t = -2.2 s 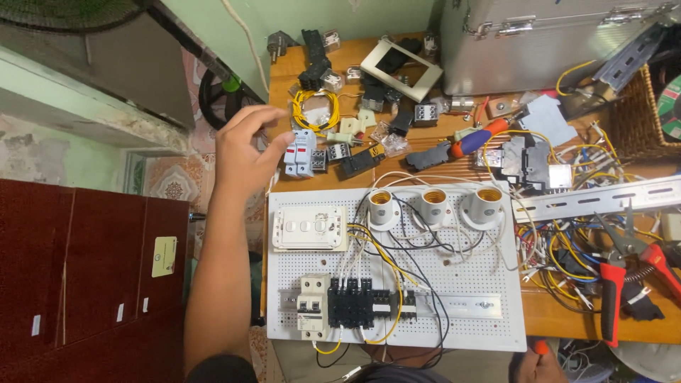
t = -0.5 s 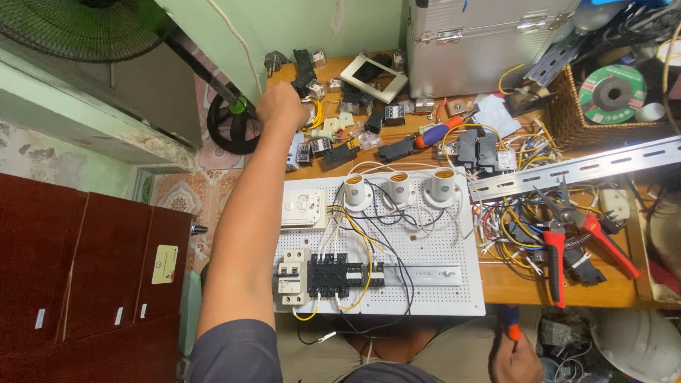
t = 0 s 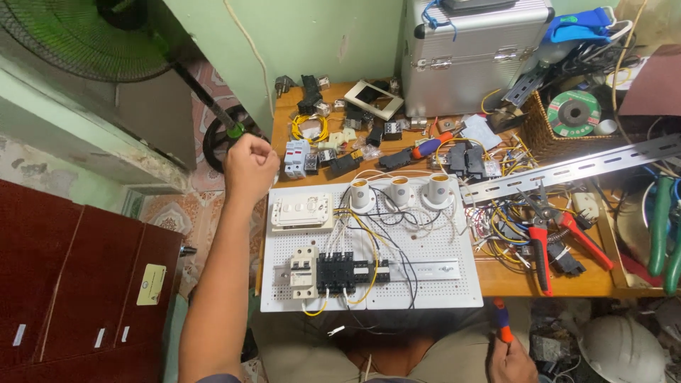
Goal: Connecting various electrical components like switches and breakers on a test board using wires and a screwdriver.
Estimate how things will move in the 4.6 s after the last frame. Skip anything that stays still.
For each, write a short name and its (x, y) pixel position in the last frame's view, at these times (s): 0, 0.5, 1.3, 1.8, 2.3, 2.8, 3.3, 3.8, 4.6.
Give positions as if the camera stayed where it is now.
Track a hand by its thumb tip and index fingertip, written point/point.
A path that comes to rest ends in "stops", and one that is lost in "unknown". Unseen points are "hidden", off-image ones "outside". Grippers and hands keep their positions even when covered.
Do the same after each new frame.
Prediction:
orange and blue screwdriver: (504, 332) (509, 335) (512, 335) (513, 336) (513, 337) (526, 348) (494, 328) (286, 173) (265, 184)
left hand: (270, 155)/(270, 154) (248, 221)/(256, 217) (273, 208)/(274, 195) (273, 212)/(274, 211) (272, 206)/(274, 206) (266, 213)/(270, 211) stops
right hand: (501, 331)/(498, 343) (507, 341)/(508, 356) (508, 343)/(512, 347) (509, 341)/(509, 354) (509, 340)/(511, 357) (514, 350)/(514, 371) (473, 329)/(456, 324) (270, 189)/(272, 198) (255, 197)/(261, 205)

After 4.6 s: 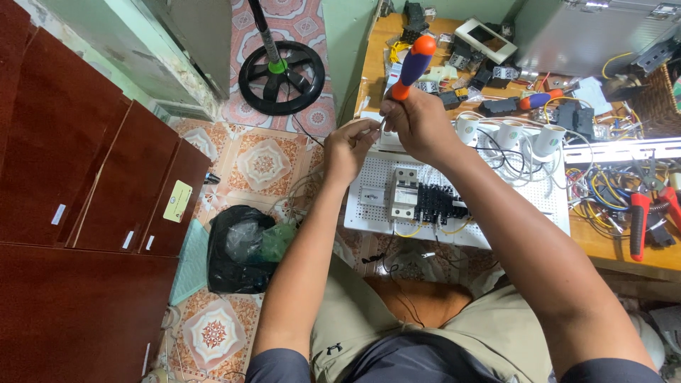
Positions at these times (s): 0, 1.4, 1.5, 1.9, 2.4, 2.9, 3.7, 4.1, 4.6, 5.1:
orange and blue screwdriver: (402, 87) (408, 77) (407, 77) (396, 73) (394, 75) (389, 75) (388, 78) (392, 81) (385, 79) (381, 82)
left hand: (377, 130)/(381, 124) (382, 128)/(381, 121) (381, 129)/(379, 121) (381, 128)/(382, 127) (405, 140)/(392, 129) (407, 147)/(387, 126) (402, 152)/(387, 127) stops
right hand: (388, 99)/(386, 111) (379, 100)/(389, 104) (378, 100)/(388, 104) (382, 106)/(387, 104) (379, 106)/(385, 107) (375, 108)/(381, 97) (368, 109)/(381, 103) (371, 111)/(384, 101) (366, 109)/(381, 102) (369, 108)/(377, 109)

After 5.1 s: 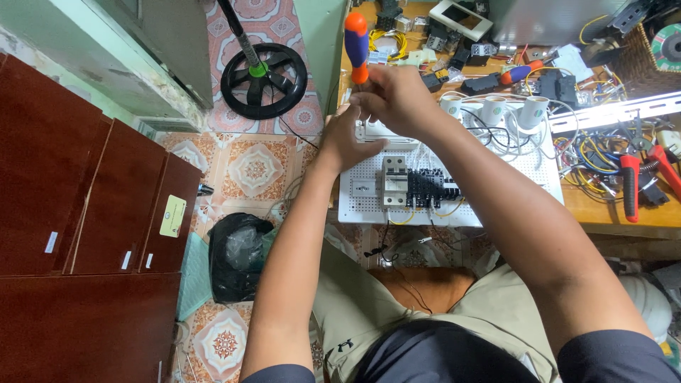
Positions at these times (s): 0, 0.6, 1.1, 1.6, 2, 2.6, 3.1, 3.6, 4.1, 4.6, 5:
left hand: (388, 139)/(368, 123) (391, 140)/(372, 117) (389, 139)/(373, 108) (390, 137)/(370, 115) (389, 138)/(371, 112) (392, 142)/(371, 113) (391, 139)/(371, 113) (392, 140)/(372, 115) (389, 141)/(371, 114) (390, 142)/(372, 120) (389, 141)/(374, 124)

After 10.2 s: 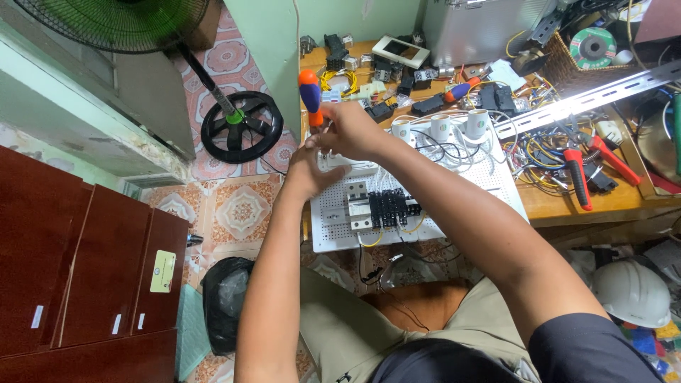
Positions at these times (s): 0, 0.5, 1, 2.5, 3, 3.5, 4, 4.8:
orange and blue screwdriver: (315, 117) (313, 115) (309, 115) (303, 120) (304, 121) (303, 117) (309, 116) (376, 96)
left hand: (349, 170)/(331, 144) (350, 169)/(330, 146) (351, 167)/(329, 147) (349, 169)/(330, 137) (347, 169)/(330, 146) (347, 170)/(334, 144) (354, 169)/(333, 149) (348, 168)/(349, 139)
right hand: (313, 140)/(308, 132) (313, 137)/(310, 134) (310, 135)/(312, 134) (308, 138)/(312, 140) (307, 139)/(308, 135) (307, 138)/(309, 132) (309, 136)/(314, 135) (367, 111)/(367, 107)

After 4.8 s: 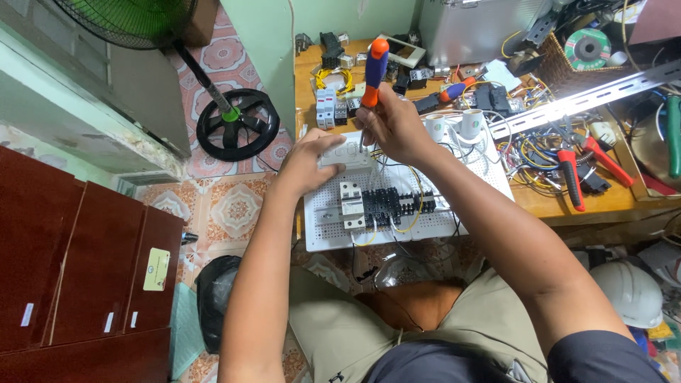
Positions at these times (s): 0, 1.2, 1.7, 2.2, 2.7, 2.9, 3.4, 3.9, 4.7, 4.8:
orange and blue screwdriver: (370, 95) (371, 94) (364, 85) (361, 80) (365, 96) (367, 97) (374, 100) (373, 100) (358, 103) (359, 105)
right hand: (361, 110)/(361, 106) (364, 110)/(362, 103) (360, 103)/(356, 98) (359, 97)/(358, 95) (359, 114)/(356, 110) (358, 115)/(359, 110) (364, 116)/(366, 107) (364, 116)/(364, 110) (356, 126)/(357, 124) (355, 126)/(353, 123)

